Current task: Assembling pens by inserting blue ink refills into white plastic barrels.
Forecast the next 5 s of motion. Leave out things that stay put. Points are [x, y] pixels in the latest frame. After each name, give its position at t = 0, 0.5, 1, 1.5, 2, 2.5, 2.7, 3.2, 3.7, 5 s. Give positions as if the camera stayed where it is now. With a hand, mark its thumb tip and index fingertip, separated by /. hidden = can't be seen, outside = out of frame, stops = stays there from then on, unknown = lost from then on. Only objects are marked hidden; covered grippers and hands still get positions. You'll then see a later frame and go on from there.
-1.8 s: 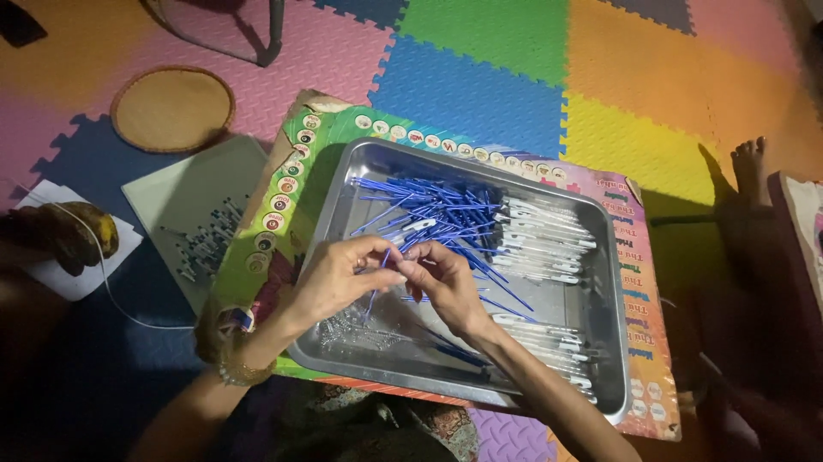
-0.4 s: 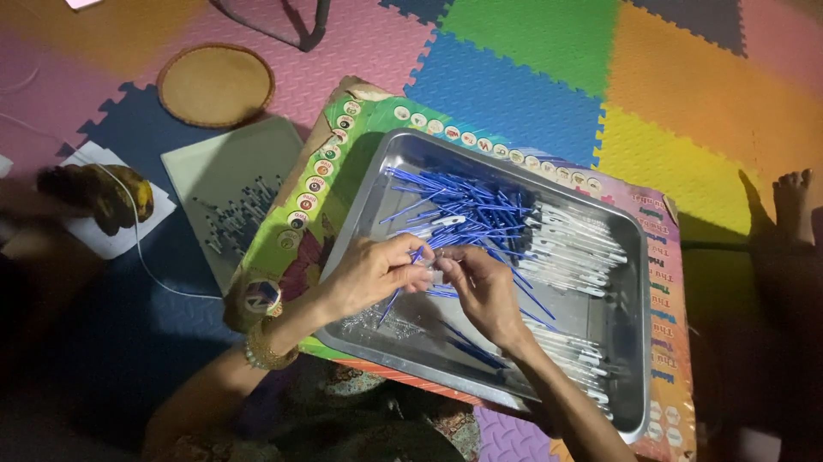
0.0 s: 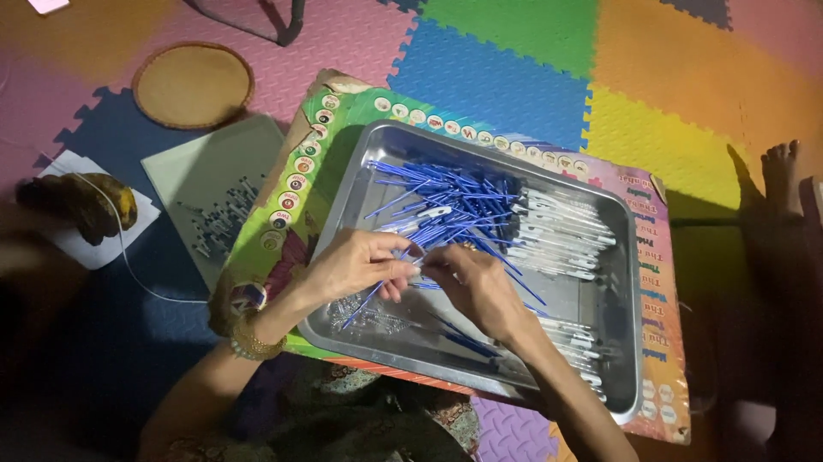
blue ink refill: [374, 290] [381, 273] [377, 277] [376, 279] [375, 278] [372, 246] [381, 251] [401, 261] [393, 236] [394, 229]
left hand: [412, 267]/[420, 254] [410, 246]/[413, 248] [407, 257]/[413, 253] [404, 255]/[410, 252] [404, 251]/[407, 256] [388, 245]/[392, 246] [398, 253]/[404, 249] [423, 245]/[431, 243] [391, 198]/[406, 196] [371, 197]/[389, 185]
right hand: [425, 270]/[424, 262] [403, 270]/[402, 252] [416, 262]/[415, 258] [414, 259]/[414, 249] [410, 265]/[417, 249] [409, 288]/[409, 272] [414, 273]/[415, 252] [439, 267]/[438, 256] [445, 279]/[439, 275] [432, 271]/[425, 263]

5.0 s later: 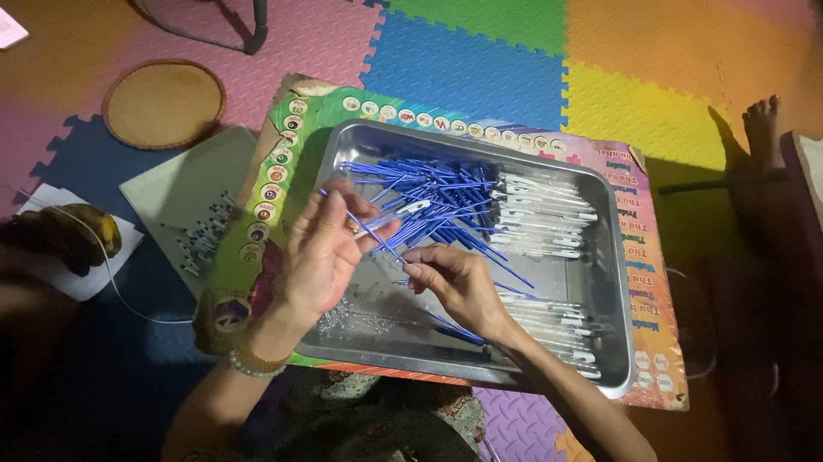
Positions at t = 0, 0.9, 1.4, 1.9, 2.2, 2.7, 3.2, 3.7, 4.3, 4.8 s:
blue ink refill: [365, 228] [533, 206] [565, 205] [472, 220] hidden hidden hidden hidden hidden hidden
white and clear pen barrel: [400, 213] [402, 201] [428, 235] [436, 239] [427, 234] [414, 242] [428, 241] [440, 250] [447, 264] [447, 273]
dark blue pen plunger: hidden hidden hidden hidden hidden hidden hidden [460, 270] [510, 246] [504, 262]
left hand: [336, 199]/[354, 185] [367, 235]/[379, 227] [401, 253]/[417, 242] [418, 262]/[427, 248] [418, 262]/[420, 248] [416, 262]/[417, 247] [429, 266]/[432, 247] [443, 273]/[444, 255] [438, 285]/[451, 263] [442, 287]/[459, 263]
right hand: [409, 267]/[402, 259] [478, 225]/[483, 218] [497, 220]/[500, 215] [491, 234]/[500, 194] [523, 234]/[516, 226] [460, 246]/[457, 233] [467, 267]/[460, 257] [476, 264]/[465, 256] [553, 240]/[539, 233] [510, 256]/[506, 245]

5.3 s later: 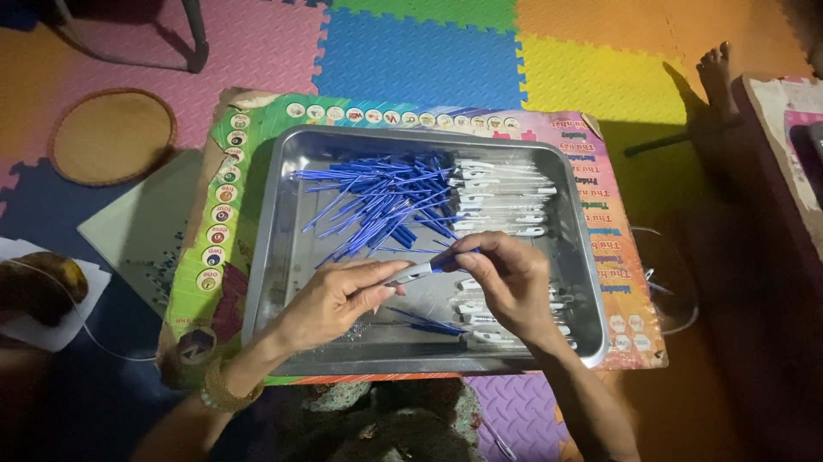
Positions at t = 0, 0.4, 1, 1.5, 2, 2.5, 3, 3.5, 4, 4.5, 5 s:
white and clear pen barrel: [397, 278] [395, 281] [397, 284] [398, 284] [393, 287] [401, 283] [393, 279] [98, 230] hidden hidden hidden
dark blue pen plunger: [449, 259] [444, 264] [441, 271] [436, 270] hidden hidden hidden hidden hidden hidden hidden
left hand: [389, 290]/[412, 262] [390, 292]/[413, 262] [390, 296]/[416, 267] [390, 294]/[413, 265] [389, 296]/[412, 269] [396, 291]/[421, 266] [392, 290]/[412, 262] [132, 267]/[132, 289] [179, 301]/[180, 303] [110, 253]/[104, 246] [334, 272]/[341, 272]
right hand: [449, 257]/[445, 248] [439, 263]/[437, 248] [438, 269]/[442, 254] [445, 272]/[436, 255] [428, 277]/[417, 267] [435, 273]/[430, 270] [434, 280]/[426, 259] [466, 277]/[464, 245] [462, 290]/[459, 273] [482, 269]/[461, 251] [481, 257]/[460, 241]

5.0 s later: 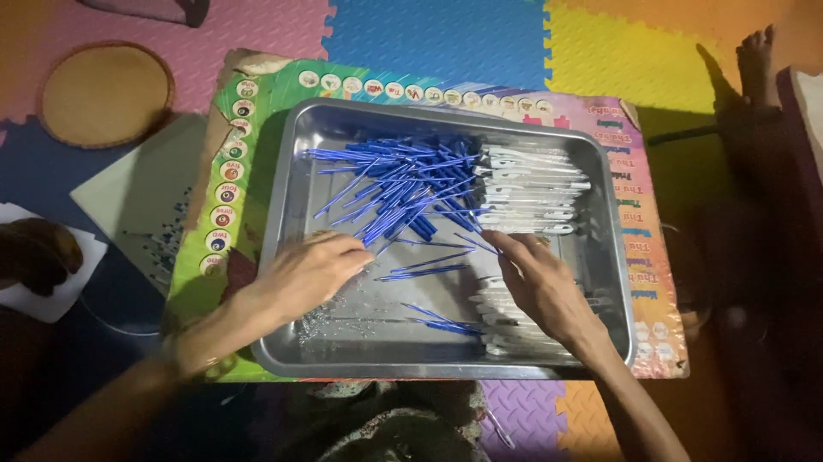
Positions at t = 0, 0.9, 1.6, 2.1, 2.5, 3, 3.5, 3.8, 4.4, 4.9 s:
blue ink refill: hidden [492, 286] [481, 291] [482, 290] [412, 289] [404, 265] [402, 249] [400, 235] [373, 241] [388, 276]
white and clear pen barrel: hidden hidden hidden hidden hidden hidden [565, 234] [539, 267] [478, 281] [461, 280]
left hand: [347, 265]/[355, 265] [398, 273]/[408, 267] [407, 292]/[418, 284] [413, 294]/[423, 287] [416, 303]/[424, 296] [407, 302]/[416, 284] [411, 298]/[420, 283] [444, 274]/[448, 260] [430, 279]/[439, 266] [448, 298]/[455, 273]
right hand: [510, 259]/[489, 241] [482, 290]/[475, 285] [470, 292]/[464, 287] [473, 291]/[468, 287] [482, 277]/[483, 243] [552, 224]/[541, 209] [554, 224]/[562, 228] [531, 263]/[543, 259] [476, 275]/[478, 277] [461, 270]/[443, 270]

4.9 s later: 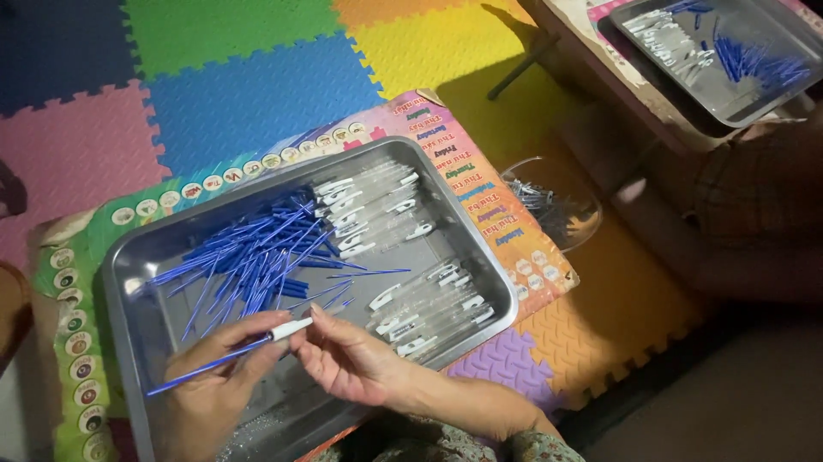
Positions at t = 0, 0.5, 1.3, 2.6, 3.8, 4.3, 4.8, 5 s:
white and clear pen barrel: [306, 322] [180, 362] [138, 400] [134, 401] [216, 353] [244, 357] [248, 367] [251, 367]
dark blue pen plunger: hidden hidden hidden hidden [263, 294] [265, 325] [283, 317] [282, 322]
left hand: [286, 348]/[284, 323] [152, 364]/[144, 340] [110, 384]/[113, 348] [103, 382]/[112, 348] [214, 359]/[222, 313] [243, 365]/[257, 320] [244, 370]/[268, 329] [246, 372]/[271, 334]
right hand: [312, 311]/[298, 319] [324, 355]/[317, 360] [307, 260]/[301, 252] [303, 300]/[294, 288] [256, 293]/[255, 286] [275, 326]/[260, 327] [282, 318]/[274, 310] [280, 326]/[268, 310]

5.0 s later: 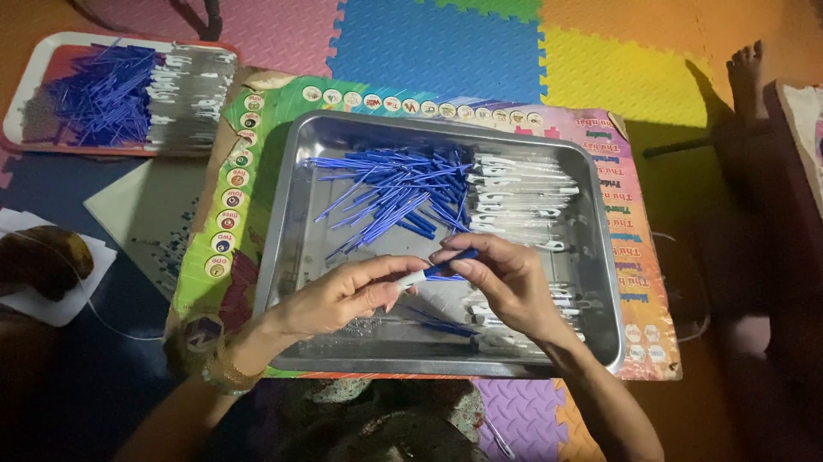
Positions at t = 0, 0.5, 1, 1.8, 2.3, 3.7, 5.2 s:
white and clear pen barrel: [400, 284] [403, 286] [407, 279] [385, 298] [288, 268] hidden hidden
dark blue pen plunger: [451, 262] [449, 269] [436, 265] [415, 281] hidden hidden hidden
left hand: [391, 285]/[419, 265] [399, 288]/[425, 268] [417, 293]/[435, 261] [376, 310]/[398, 281] [276, 282]/[297, 273] [201, 272]/[197, 259] [374, 243]/[383, 230]
right hand: [450, 264]/[443, 245] [438, 276]/[440, 258] [441, 276]/[437, 251] [447, 300]/[435, 272] [466, 298]/[457, 262] [464, 278]/[459, 271] [485, 274]/[483, 264]

